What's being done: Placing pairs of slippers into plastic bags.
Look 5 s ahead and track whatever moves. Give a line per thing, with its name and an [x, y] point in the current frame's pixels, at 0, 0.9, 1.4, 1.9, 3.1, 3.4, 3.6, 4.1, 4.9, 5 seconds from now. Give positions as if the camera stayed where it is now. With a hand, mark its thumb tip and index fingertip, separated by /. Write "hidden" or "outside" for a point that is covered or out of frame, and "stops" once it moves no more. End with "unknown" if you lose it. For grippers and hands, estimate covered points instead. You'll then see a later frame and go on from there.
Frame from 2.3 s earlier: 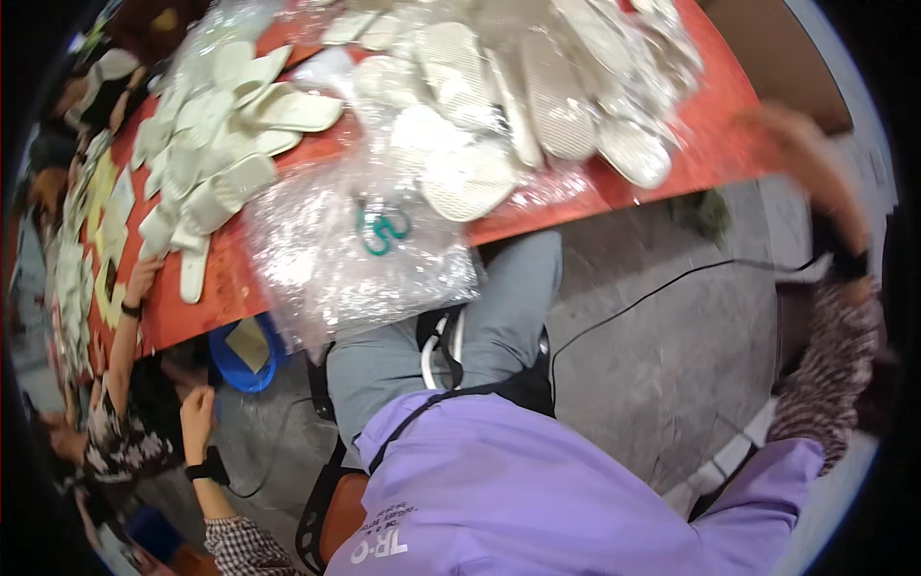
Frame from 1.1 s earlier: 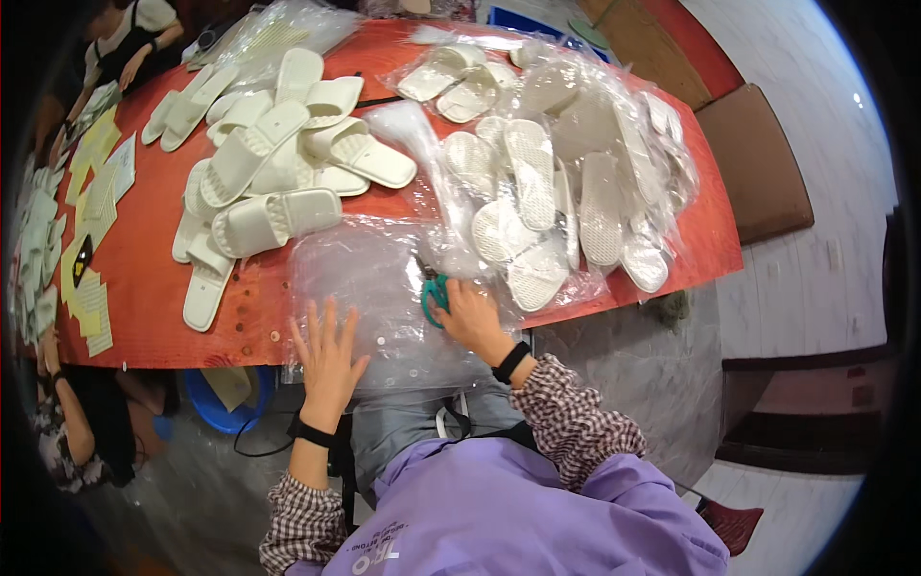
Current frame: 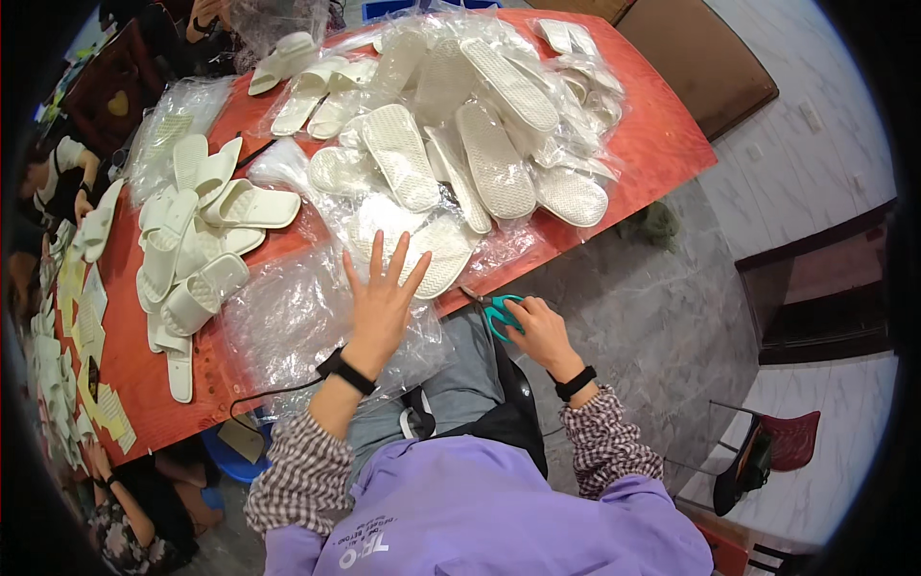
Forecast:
green-handled scissors: [495, 310] [492, 252] [475, 258] stops
pair of white slippers: [414, 242] [416, 181] [359, 208] [222, 284] [315, 325] [315, 325] [324, 323] [221, 352] [182, 370] [182, 370]
clear plastic bag: [422, 246] [416, 184] [371, 211] [208, 291] [307, 332] [322, 325] [324, 329] [329, 327] [336, 323] [336, 323]
left hand: [400, 305]/[428, 259] [374, 164]/[406, 130] [320, 223]/[315, 191] [259, 387]/[259, 363] [239, 383]/[242, 366] [293, 359]/[284, 322] [321, 347]/[318, 313] [228, 352]/[224, 333] [353, 318]/[346, 293] [359, 319]/[346, 291]
right hand: [512, 327]/[511, 302] [430, 241]/[430, 223] [380, 225]/[366, 213] [331, 328]/[326, 261] [402, 299]/[384, 267] [372, 324]/[352, 279] [378, 338]/[360, 293] unknown

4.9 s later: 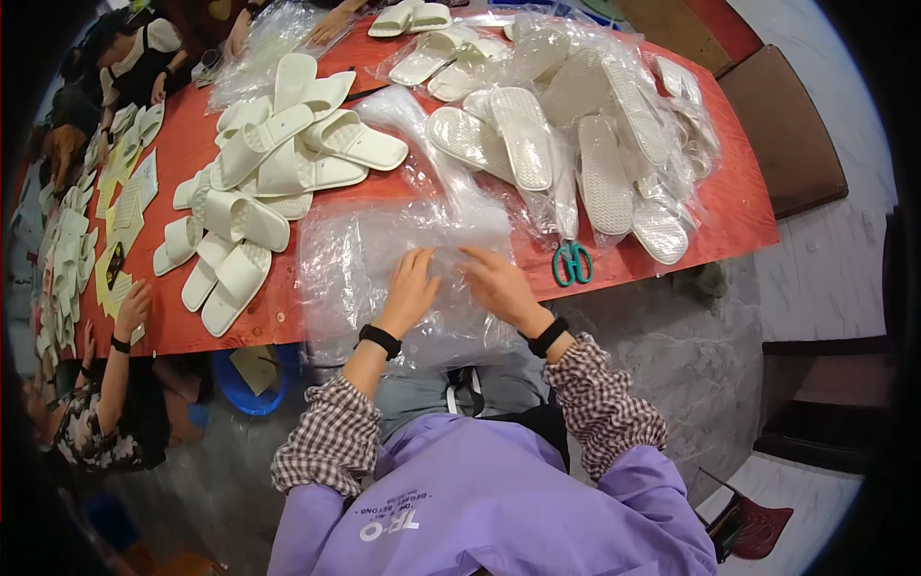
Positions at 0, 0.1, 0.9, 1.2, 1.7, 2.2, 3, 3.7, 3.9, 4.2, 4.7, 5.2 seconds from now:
white slipper: [522, 138] [522, 138] [522, 138] [522, 138] [527, 128] [557, 202] [423, 243] [435, 229] [415, 234] [407, 251] [407, 251] [388, 259]
white slipper: [564, 187] [564, 187] [564, 187] [564, 187] [543, 148] [635, 280] [398, 301] [408, 271] [426, 296] [441, 304] [441, 304] [420, 308]
clear plastic bag: [537, 161] [537, 161] [537, 161] [537, 161] [530, 137] [581, 189] [400, 274] [404, 259] [401, 270] [404, 283] [403, 284] [388, 289]
long bundle of clear plastic: [435, 158] [435, 158] [438, 132] [432, 150] stops
left hand: [433, 280]/[434, 253] [434, 283]/[431, 252] [454, 287]/[461, 239] [443, 299]/[451, 253] [445, 317]/[454, 276] [449, 290]/[412, 201] [372, 303]/[399, 295] [387, 311]/[400, 284] [391, 367]/[397, 345] [287, 338]/[283, 321] [329, 293]/[337, 281] [348, 268]/[339, 261]
right hand: [474, 277]/[467, 256] [516, 245]/[513, 230] [514, 165]/[508, 138] [514, 240]/[503, 211] [563, 172]/[568, 159] [696, 145]/[669, 154] [413, 166]/[409, 167] [486, 255]/[486, 230] [487, 246]/[497, 219] [486, 244]/[507, 208] [472, 289]/[476, 246] [453, 301]/[459, 251]

